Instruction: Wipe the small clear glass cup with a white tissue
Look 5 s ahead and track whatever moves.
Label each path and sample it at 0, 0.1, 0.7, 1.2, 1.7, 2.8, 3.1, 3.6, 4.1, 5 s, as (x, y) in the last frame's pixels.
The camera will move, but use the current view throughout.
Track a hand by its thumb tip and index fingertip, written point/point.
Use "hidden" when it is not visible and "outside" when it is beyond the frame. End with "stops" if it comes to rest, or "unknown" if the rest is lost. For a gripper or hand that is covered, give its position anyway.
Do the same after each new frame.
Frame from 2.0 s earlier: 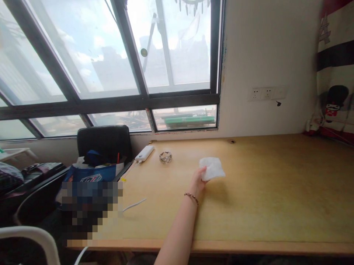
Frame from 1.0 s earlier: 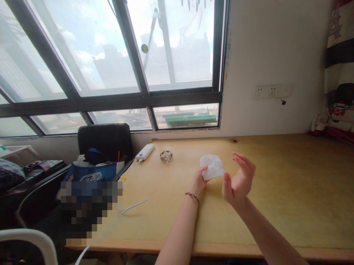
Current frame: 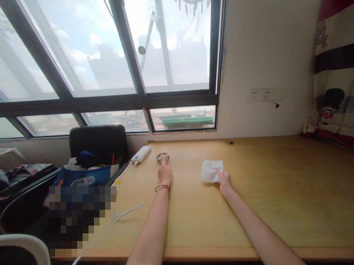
small clear glass cup: (163, 158) (163, 158) (181, 155) (210, 163) (212, 163) (205, 164) (210, 167) (210, 167) (205, 165) (207, 171)
left hand: (171, 162)/(165, 159) (170, 163)/(165, 160) (184, 164)/(184, 161) (207, 176)/(208, 172) (214, 172)/(207, 167) (207, 169)/(206, 169) (213, 173)/(209, 172) (212, 172)/(209, 172) (208, 169)/(205, 169) (209, 170)/(208, 171)
right hand: (216, 169)/(215, 169) (215, 169)/(214, 170) (215, 167)/(213, 166) (218, 164)/(215, 161) (220, 163)/(215, 160) (210, 169)/(209, 164) (216, 167)/(215, 174) (218, 165)/(214, 172) (212, 168)/(207, 168) (210, 172)/(210, 175)

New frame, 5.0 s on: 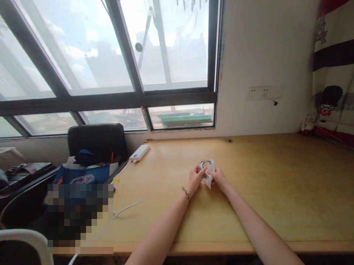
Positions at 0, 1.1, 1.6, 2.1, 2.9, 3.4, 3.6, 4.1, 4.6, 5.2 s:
left hand: (206, 168)/(206, 169) (199, 163)/(207, 166) (202, 164)/(209, 168) (199, 164)/(209, 170) (201, 165)/(209, 173) (206, 167)/(210, 169) (209, 170)/(211, 168) (204, 166)/(209, 171) (202, 164)/(209, 169) (207, 168)/(212, 169)
right hand: (208, 170)/(208, 173) (213, 166)/(211, 172) (211, 167)/(210, 174) (211, 168)/(210, 172) (212, 166)/(213, 172) (213, 166)/(212, 175) (210, 168)/(207, 175) (210, 171)/(211, 172) (212, 169)/(212, 171) (212, 166)/(210, 176)

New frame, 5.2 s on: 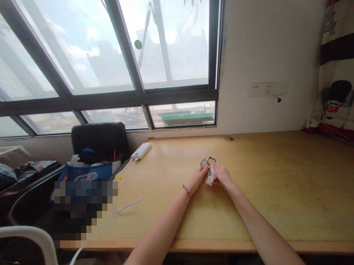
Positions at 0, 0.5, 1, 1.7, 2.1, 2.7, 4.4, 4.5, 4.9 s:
white tissue: (211, 174) (212, 172) (211, 174) (212, 173) (212, 173) (208, 175) (198, 165) (198, 165) (199, 169)
small clear glass cup: (209, 166) (207, 170) (209, 166) (208, 175) (208, 174) (210, 166) (208, 172) (206, 175) (209, 169)
left hand: (207, 166)/(213, 167) (201, 163)/(209, 174) (207, 166)/(211, 164) (203, 165)/(210, 176) (203, 165)/(210, 174) (203, 162)/(212, 163) (203, 165)/(202, 169) stops
right hand: (213, 164)/(211, 174) (211, 167)/(213, 171) (212, 165)/(210, 172) (210, 169)/(213, 171) (208, 168)/(212, 171) (210, 168)/(208, 166) (211, 164)/(208, 172) (208, 166)/(206, 175) (213, 162)/(209, 169)

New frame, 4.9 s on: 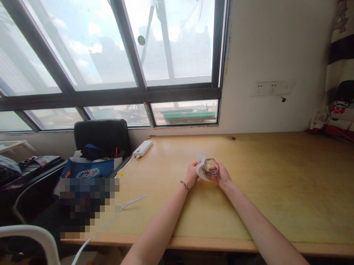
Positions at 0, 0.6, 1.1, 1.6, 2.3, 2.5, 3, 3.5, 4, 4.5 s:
white tissue: (201, 168) (205, 165) (204, 158) (208, 162) (208, 163) (211, 168) (213, 165) (210, 164) (211, 166) (214, 169)
left hand: (205, 165)/(206, 166) (203, 165)/(206, 158) (209, 168)/(212, 164) (213, 171)/(217, 169) (203, 166)/(208, 164) (206, 171)/(211, 166) (214, 175)/(214, 172) (216, 172)/(209, 174) (218, 175)/(220, 172) (213, 169)/(210, 177)
right hand: (215, 161)/(211, 168) (218, 160)/(216, 163) (218, 159)/(216, 162) (221, 159)/(218, 160) (215, 160)/(212, 162) (217, 160)/(214, 161) (222, 160)/(217, 162) (219, 161)/(216, 162) stops

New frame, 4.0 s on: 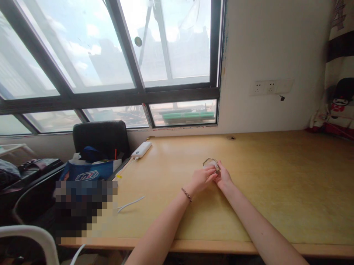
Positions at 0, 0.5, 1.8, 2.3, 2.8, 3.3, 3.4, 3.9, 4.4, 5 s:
white tissue: (210, 166) (213, 169) (212, 166) (211, 164) (208, 163) (211, 155) (210, 155) (209, 163) (206, 167) (204, 160)
left hand: (217, 176)/(219, 173) (212, 169)/(209, 177) (213, 171)/(209, 172) (216, 174)/(220, 172) (212, 170)/(211, 169) (212, 169)/(214, 157) (213, 169)/(213, 156) (211, 166)/(213, 163) (215, 171)/(210, 167) (213, 173)/(208, 160)
right hand: (217, 161)/(214, 164) (217, 161)/(213, 164) (217, 160)/(214, 163) (218, 159)/(216, 162) (221, 158)/(217, 161) (221, 158)/(216, 160) (222, 158)/(216, 160) (221, 157)/(214, 157) (223, 158)/(223, 162) (211, 163)/(209, 163)

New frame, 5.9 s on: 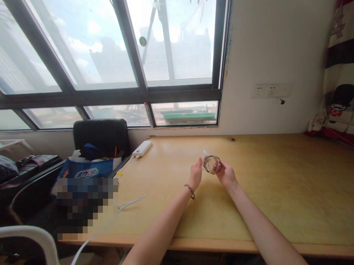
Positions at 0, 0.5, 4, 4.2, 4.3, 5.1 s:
white tissue: (205, 158) (210, 163) (215, 162) (219, 161) (219, 163) (217, 160)
small clear glass cup: (212, 164) hidden (220, 166) (225, 165) (224, 165) (219, 168)
left hand: (201, 159)/(208, 160) (219, 172)/(215, 160) (213, 169)/(216, 164) (216, 172)/(220, 167) stops

